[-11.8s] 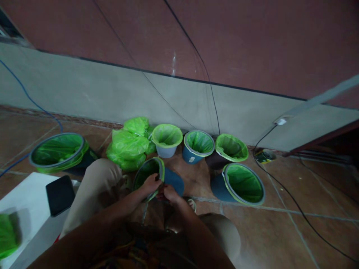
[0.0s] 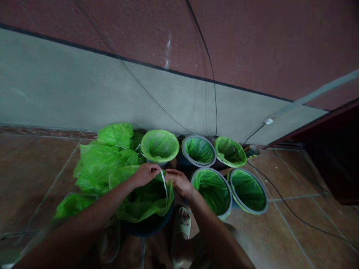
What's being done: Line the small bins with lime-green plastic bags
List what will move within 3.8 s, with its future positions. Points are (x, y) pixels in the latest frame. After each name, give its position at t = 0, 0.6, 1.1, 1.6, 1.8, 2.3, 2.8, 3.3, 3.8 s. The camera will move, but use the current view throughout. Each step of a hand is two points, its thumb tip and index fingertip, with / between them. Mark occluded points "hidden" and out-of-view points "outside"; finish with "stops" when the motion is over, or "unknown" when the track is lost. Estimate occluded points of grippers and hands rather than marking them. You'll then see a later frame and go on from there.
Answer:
lime-green drawstring bag: (143, 194) (142, 198) (146, 195) (145, 196) (149, 205) (146, 204) (148, 205) (148, 202) (148, 208)
left hand: (159, 171)/(161, 174) (162, 179)/(163, 184) (119, 188)/(108, 193) (122, 193)/(109, 200) (128, 180)/(124, 185) (160, 164)/(164, 164) (164, 180)/(166, 184) (152, 169)/(155, 174) unknown
right hand: (166, 176)/(166, 172) (163, 180)/(165, 175) (179, 164)/(177, 161) (174, 167)/(173, 164) (179, 166)/(179, 159) (147, 182)/(148, 183) (164, 166)/(161, 171) (167, 177)/(168, 173) (159, 182)/(158, 189)

